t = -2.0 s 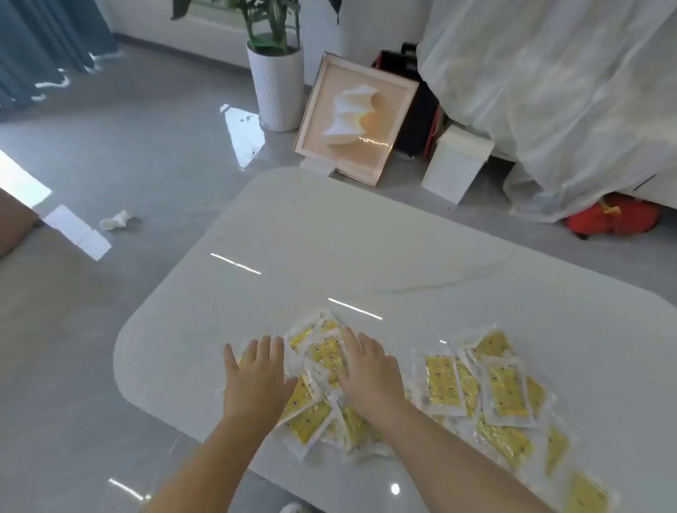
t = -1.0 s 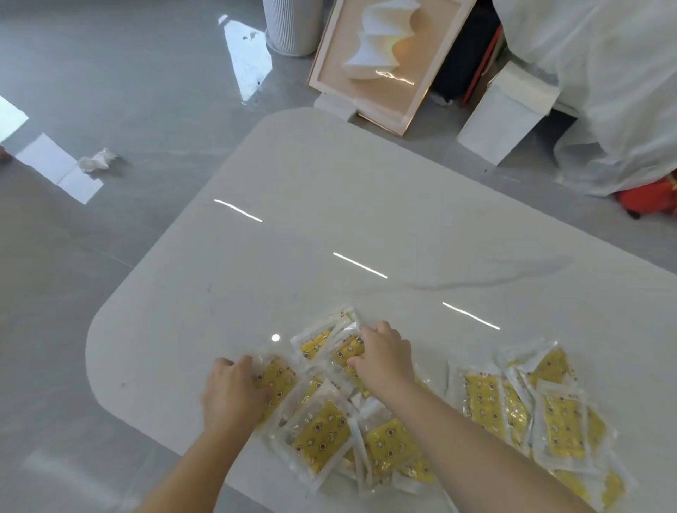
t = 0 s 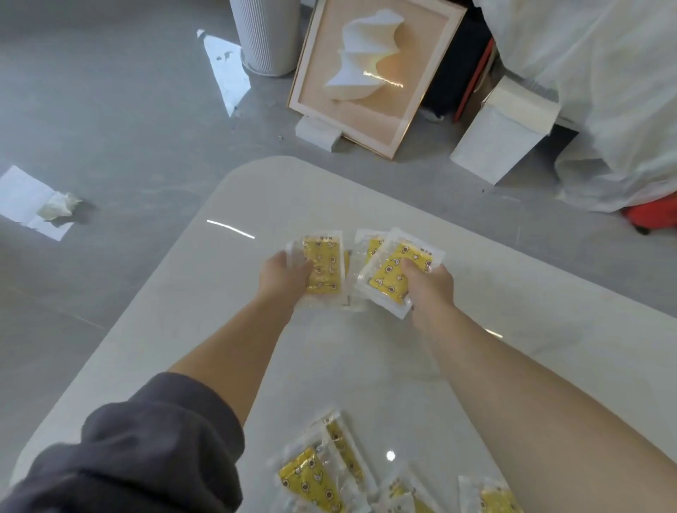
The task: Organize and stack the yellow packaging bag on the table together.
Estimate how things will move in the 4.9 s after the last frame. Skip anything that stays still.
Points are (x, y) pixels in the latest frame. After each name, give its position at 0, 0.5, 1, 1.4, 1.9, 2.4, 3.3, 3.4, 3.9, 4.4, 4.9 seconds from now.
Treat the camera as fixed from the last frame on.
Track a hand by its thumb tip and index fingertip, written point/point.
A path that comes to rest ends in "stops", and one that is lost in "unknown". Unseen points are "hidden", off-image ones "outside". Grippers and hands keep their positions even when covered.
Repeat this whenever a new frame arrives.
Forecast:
bunch of yellow packets: (322, 265) (330, 253) stops
bunch of yellow packets: (319, 471) (319, 471) (337, 470) (320, 467) (305, 406) (396, 340) (404, 298) stops
bunch of yellow packets: hidden outside outside outside (413, 448) (476, 358) (473, 297) stops
left hand: (308, 262)/(302, 260) (313, 416)/(302, 392) (329, 484)/(344, 410) (310, 462)/(313, 417) (310, 408)/(294, 397) (397, 343)/(395, 340) outside/(323, 501) outside/(305, 507) outside/(300, 493) outside/(323, 495) outside/(317, 488)
right hand: (403, 260)/(409, 265) (380, 404)/(381, 393) outside/(374, 466) (404, 501)/(398, 497) (430, 430)/(439, 429) (493, 337)/(497, 347) outside/(427, 491) outside/(401, 498) outside outside outside

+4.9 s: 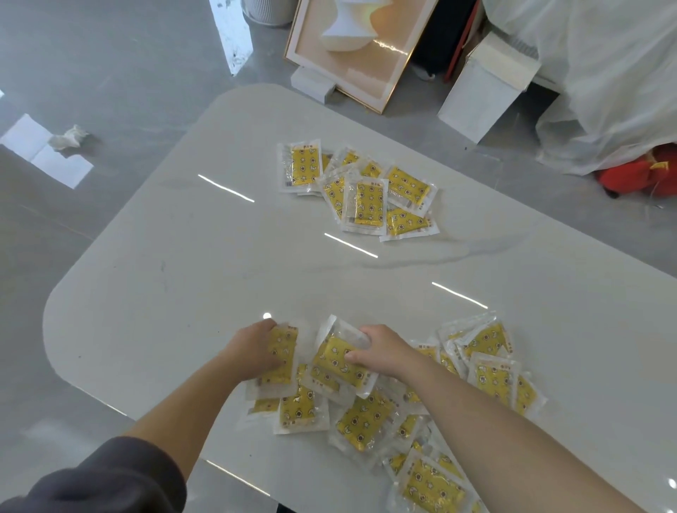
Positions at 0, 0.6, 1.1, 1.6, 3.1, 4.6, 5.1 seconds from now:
bunch of yellow packets: (275, 360) (284, 302) (407, 213) (417, 211) stops
bunch of yellow packets: (341, 362) (368, 309) (464, 225) (473, 233) stops
bunch of yellow packets: hidden (300, 390) (300, 390) (300, 390) (364, 387) (420, 261) (431, 245)
bunch of yellow packets: hidden hidden hidden (425, 384) (414, 379) (470, 246) (458, 230)
left hand: (280, 359)/(280, 335) (280, 297)/(277, 292) (412, 231)/(398, 228) (344, 367)/(336, 351) (362, 394)/(353, 377) (422, 263)/(410, 255) (414, 289)/(412, 288)
right hand: (344, 355)/(345, 349) (383, 301)/(380, 301) (483, 236)/(473, 245) (416, 360)/(411, 354) (398, 361)/(399, 345) (479, 247)/(479, 238) (509, 281)/(506, 281)

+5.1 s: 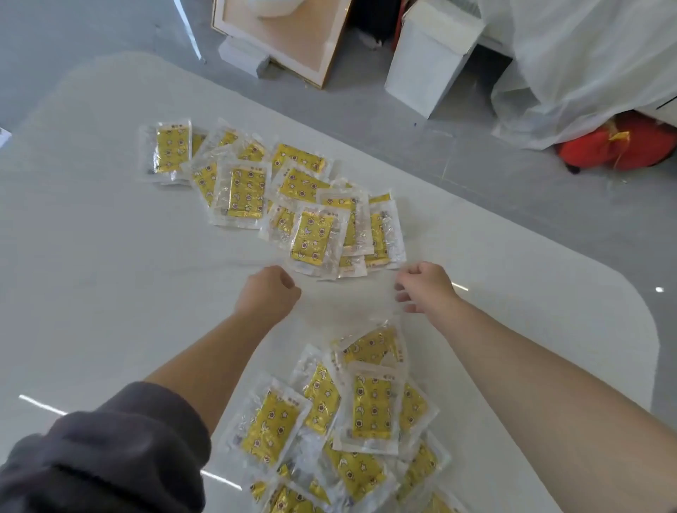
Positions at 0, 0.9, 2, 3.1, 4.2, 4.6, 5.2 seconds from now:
bunch of yellow packets: (371, 407) (359, 430) (437, 352) (438, 242) (422, 237) stops
bunch of yellow packets: (368, 347) (368, 347) (364, 344) (358, 227) (366, 215) stops
bunch of yellow packets: hidden hidden hidden (368, 361) (332, 341) (314, 344) (325, 267)
bunch of yellow packets: hidden hidden hidden (390, 403) (374, 399) (374, 393) (428, 283)
left hand: (292, 290)/(290, 289) (299, 389)/(302, 387) (379, 405)/(390, 357) (358, 226)/(345, 229) (329, 341)/(305, 345) (314, 346)/(306, 340) (329, 271)/(321, 269)
right hand: (402, 276)/(398, 277) (364, 395)/(374, 382) (457, 338)/(450, 333) (451, 250)/(446, 249) (369, 379)/(382, 371) (374, 376)/(383, 377) (438, 280)/(442, 279)

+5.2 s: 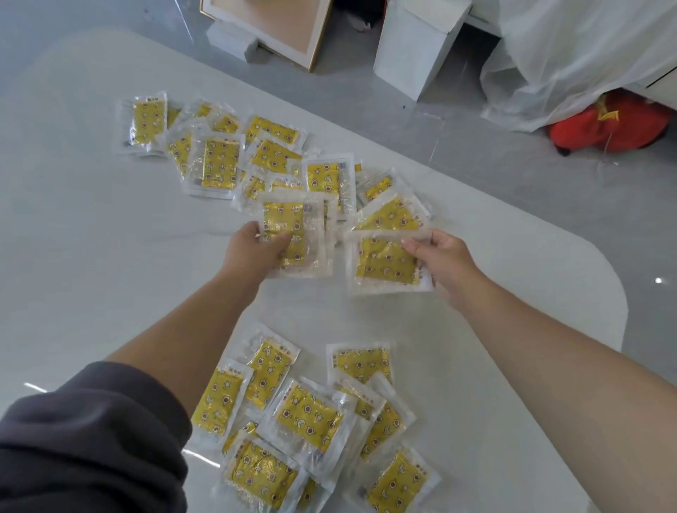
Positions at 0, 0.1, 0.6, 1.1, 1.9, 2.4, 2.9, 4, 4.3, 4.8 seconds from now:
bunch of yellow packets: (291, 233) (305, 201) (318, 213) stops
bunch of yellow packets: (388, 245) (404, 219) (404, 239) stops
bunch of yellow packets: (308, 417) (308, 417) (308, 417) (315, 424) (294, 395) (252, 369) (249, 310) (368, 239) stops
bunch of yellow packets: (361, 365) (361, 365) (361, 365) (357, 364) (350, 374) (347, 367) (361, 280) (423, 226) stops
bunch of yellow packets: hidden hidden hidden hidden hidden hidden (269, 383) (265, 381) (256, 380) (302, 389)
left hand: (292, 234)/(285, 233) (308, 204)/(300, 203) (316, 312)/(310, 313) (326, 392)/(326, 366) (296, 401)/(282, 381) (249, 375)/(244, 366) (257, 307)/(250, 299) (242, 380)/(217, 337) (210, 409)/(166, 387) (201, 425)/(196, 400)
right hand: (400, 244)/(403, 242) (417, 221)/(419, 216) (412, 292)/(406, 301) (364, 357)/(363, 332) (341, 379)/(362, 358) (338, 356)/(356, 348) (372, 275)/(377, 267) (286, 368)/(307, 342) (258, 368)/(292, 338) (304, 381)/(315, 362)

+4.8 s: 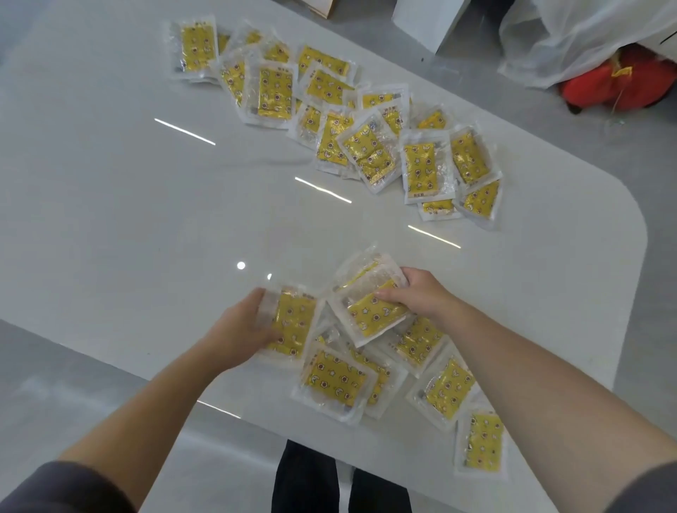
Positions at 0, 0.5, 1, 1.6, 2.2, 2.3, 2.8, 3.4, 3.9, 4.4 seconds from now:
bunch of yellow packets: (291, 323) (335, 377) (374, 198) (346, 182) stops
bunch of yellow packets: (371, 300) (393, 304) (426, 195) (421, 158) (421, 158) (421, 158) (421, 158) (421, 158) (421, 158) hidden
bunch of yellow packets: hidden hidden (342, 375) (342, 375) (342, 375) (342, 375) (358, 379) (413, 376) (419, 217) (391, 182)
yellow packet: (418, 340) (418, 340) (418, 340) (418, 340) (418, 340) (418, 340) (422, 346) (500, 342) (469, 213) (453, 159)
left hand: (280, 333)/(274, 311) (329, 354)/(325, 354) (348, 204)/(347, 195) (359, 275)/(357, 270) (333, 380)/(364, 324) (332, 378)/(368, 327) (343, 370)/(345, 359) (423, 373)/(413, 369) (426, 220)/(423, 212) (416, 308)/(397, 298)
right hand: (372, 293)/(377, 281) (396, 296)/(398, 284) (431, 199)/(430, 190) (441, 247)/(438, 250) (420, 338)/(403, 304) (420, 344)/(389, 306) (424, 348)/(416, 322) (500, 329)/(517, 335) (495, 206)/(488, 203) (487, 289)/(481, 291)

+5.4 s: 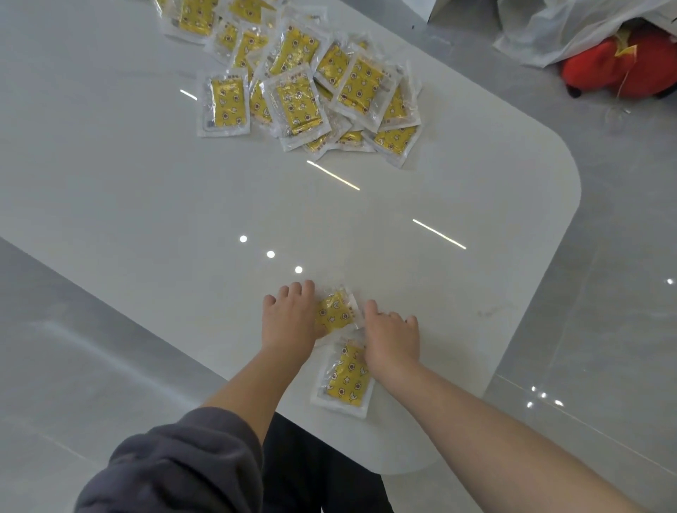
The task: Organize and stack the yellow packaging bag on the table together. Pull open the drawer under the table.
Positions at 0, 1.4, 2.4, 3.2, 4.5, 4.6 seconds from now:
yellow packet: (333, 312) (355, 88) stops
yellow packet: (348, 374) (444, 86) stops
left hand: (326, 322)/(308, 295) (359, 268)/(342, 193) (420, 260)/(385, 186) (481, 117)/(476, 120) (379, 26)/(353, 45) (373, 38)/(346, 54)
right hand: (373, 346)/(371, 314) (435, 244)/(439, 173) (495, 212)/(460, 151) (521, 79)/(511, 91) outside/(356, 13) (353, 15)/(341, 30)

